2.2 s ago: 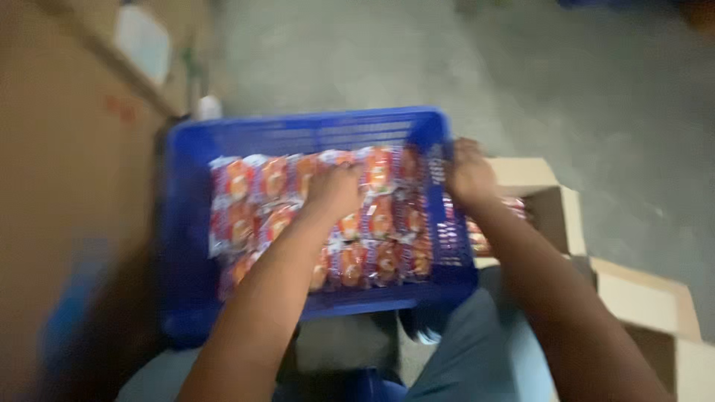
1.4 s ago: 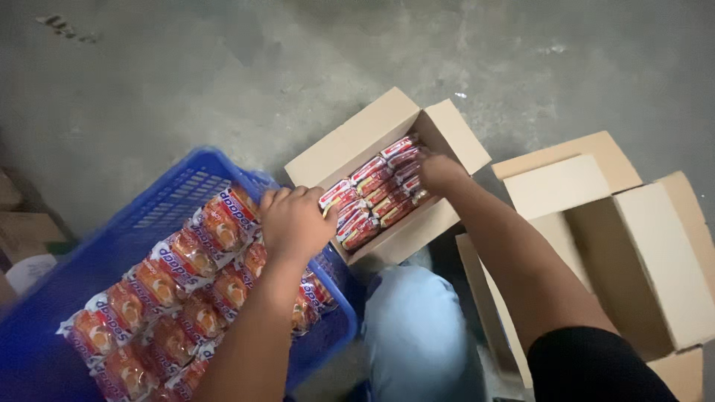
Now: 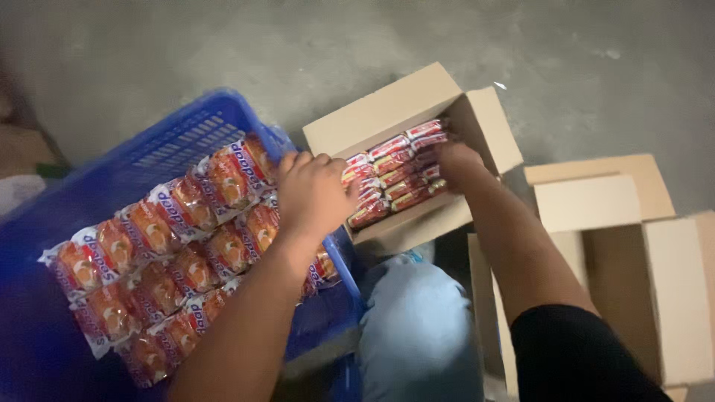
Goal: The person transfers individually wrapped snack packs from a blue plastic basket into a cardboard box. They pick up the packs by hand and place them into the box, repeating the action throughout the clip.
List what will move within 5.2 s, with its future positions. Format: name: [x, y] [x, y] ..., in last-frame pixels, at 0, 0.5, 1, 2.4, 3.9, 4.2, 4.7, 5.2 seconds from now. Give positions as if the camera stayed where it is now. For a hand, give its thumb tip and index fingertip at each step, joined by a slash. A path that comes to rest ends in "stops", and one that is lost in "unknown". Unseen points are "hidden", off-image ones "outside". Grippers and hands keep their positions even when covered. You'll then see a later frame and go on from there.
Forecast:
orange Sedaap noodle packet: [433, 141] [432, 141] [418, 188] [153, 322] [144, 299] stops
left hand: [354, 182]/[342, 173] [357, 183]/[345, 167] [348, 165]/[346, 158] [159, 335]/[143, 306] [131, 313]/[126, 287] [161, 270]/[152, 239] [363, 200]/[366, 182] [365, 207]/[362, 167]
right hand: [444, 168]/[448, 167] [436, 156]/[435, 150] [415, 157]/[416, 166] [113, 358]/[126, 325] [210, 268]/[208, 242] [267, 189]/[278, 145] [429, 185]/[432, 172] [438, 155]/[441, 156]

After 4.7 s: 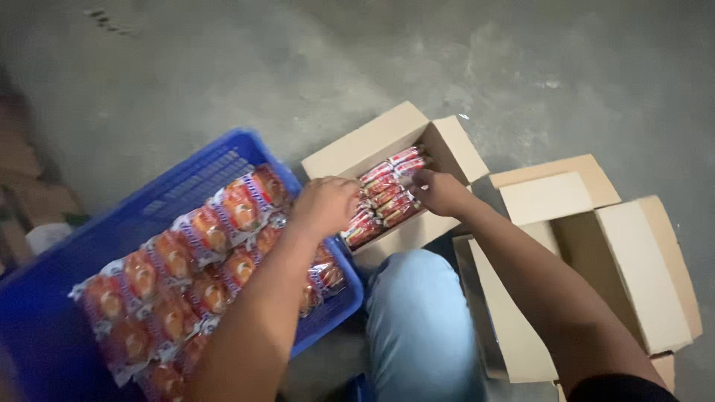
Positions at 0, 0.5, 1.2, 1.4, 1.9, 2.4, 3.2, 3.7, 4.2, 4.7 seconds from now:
orange Sedaap noodle packet: hidden [410, 170] [407, 171] [406, 161] [368, 187] [281, 195] [226, 284] [193, 305] [210, 288] [198, 294]
left hand: [358, 201]/[359, 188] [361, 206]/[354, 176] [364, 203]/[354, 172] [364, 204]/[355, 173] [342, 169]/[332, 145] [240, 210]/[250, 200] [179, 339]/[161, 307] [155, 326]/[154, 312] [169, 321]/[176, 305] [169, 329]/[171, 302]
right hand: [412, 190]/[413, 181] [418, 171]/[421, 172] [413, 171]/[414, 166] [406, 170]/[410, 161] [359, 164]/[355, 167] [280, 208]/[299, 183] [235, 288]/[237, 278] [191, 325]/[199, 304] [211, 314]/[213, 277] [201, 323]/[201, 295]

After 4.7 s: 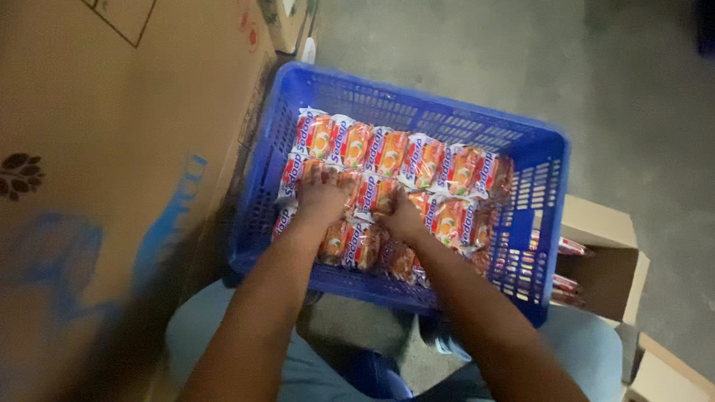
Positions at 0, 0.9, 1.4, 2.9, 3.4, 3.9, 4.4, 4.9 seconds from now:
orange Sedaap noodle packet: hidden hidden hidden [616, 281] [643, 291] [607, 201] [500, 212] [410, 211]
left hand: [342, 201]/[355, 183] [595, 266]/[603, 245] [588, 273]/[592, 246] [595, 271]/[593, 248] [637, 283]/[644, 240] [591, 212]/[583, 172] [394, 209]/[400, 180] [373, 223]/[390, 188]
right hand: [372, 221]/[383, 201] [633, 254]/[638, 242] [574, 285]/[570, 280] [640, 275]/[632, 279] [685, 269]/[664, 257] [636, 223]/[647, 209] [524, 219]/[529, 197] [428, 221]/[432, 212]

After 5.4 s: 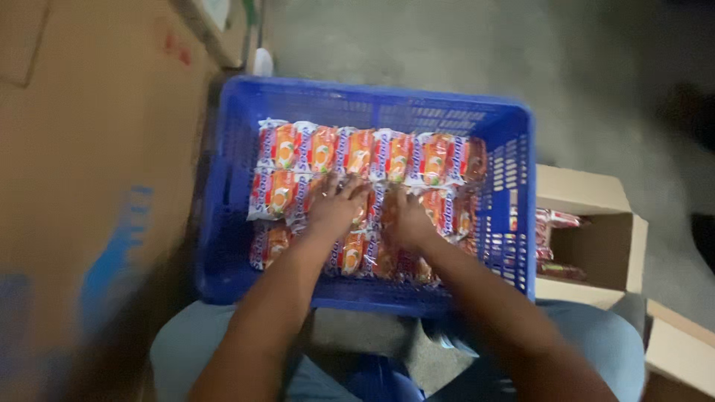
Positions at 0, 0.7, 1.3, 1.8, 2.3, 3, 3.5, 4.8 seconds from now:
orange Sedaap noodle packet: [564, 220] [564, 220] [564, 221] [565, 221] [557, 227] [587, 242] [492, 192] [418, 210]
left hand: [350, 221]/[364, 189] [366, 213]/[376, 185] [566, 233]/[575, 212] [574, 243]/[584, 208] [570, 245]/[588, 201] [599, 261]/[588, 212] [490, 186]/[480, 175] [380, 234]/[391, 191]
right hand: [383, 220]/[393, 192] [398, 232]/[397, 193] [592, 224]/[601, 207] [573, 230]/[576, 226] [570, 232]/[573, 233] [626, 254]/[616, 237] [512, 227]/[555, 167] [419, 235]/[414, 197]

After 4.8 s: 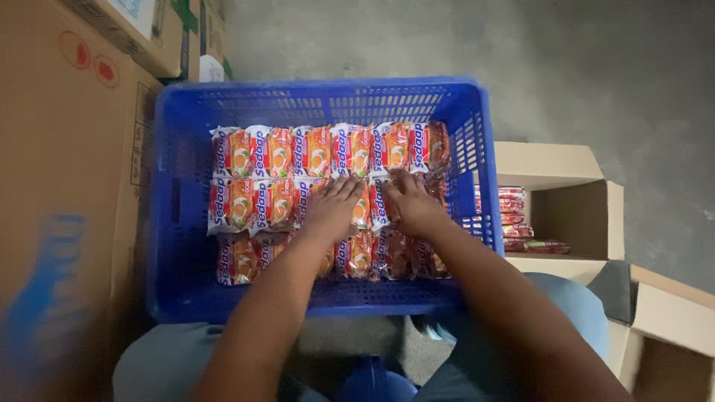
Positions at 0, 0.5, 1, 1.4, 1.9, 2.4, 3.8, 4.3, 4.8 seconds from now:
orange Sedaap noodle packet: [511, 192] [511, 192] [511, 192] [494, 195] [496, 198] [575, 181] [429, 206] [428, 202] [434, 205]
left hand: [356, 230]/[361, 185] [418, 184]/[423, 155] [526, 193]/[530, 175] [517, 196]/[513, 181] [500, 187]/[492, 181] [559, 205]/[565, 177] [393, 230]/[397, 185] [403, 235]/[418, 188] [410, 223]/[404, 218]
right hand: [392, 226]/[383, 189] [431, 200]/[432, 155] [568, 199]/[580, 184] [516, 196]/[520, 200] [520, 201]/[521, 205] [623, 186]/[611, 189] [425, 214]/[425, 202] [429, 216]/[425, 207] [431, 215]/[425, 209]

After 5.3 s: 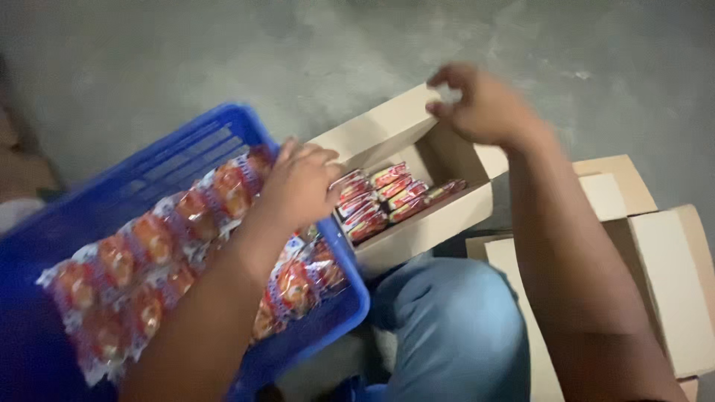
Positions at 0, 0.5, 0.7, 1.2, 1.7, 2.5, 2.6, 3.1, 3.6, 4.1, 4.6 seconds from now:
orange Sedaap noodle packet: [445, 192] [436, 196] [436, 194] [437, 156] [250, 231] [302, 288] [313, 280] [321, 269] stops
left hand: [340, 182]/[340, 171] [354, 189]/[345, 164] [353, 189]/[345, 166] [361, 179]/[349, 149] [263, 225]/[245, 219] [275, 326]/[266, 280] [281, 307]/[277, 266] [270, 269]/[278, 244] [288, 291]/[269, 235] [288, 289]/[275, 235] [296, 296]/[277, 234]
right hand: [434, 107]/[430, 88] [446, 199]/[448, 196] [441, 200]/[448, 199] [455, 146]/[455, 147] [284, 278]/[241, 191] [318, 293]/[289, 270] [314, 278]/[304, 263] [317, 259]/[319, 254] [318, 255]/[319, 251] [309, 256]/[317, 257] [310, 257]/[316, 258]

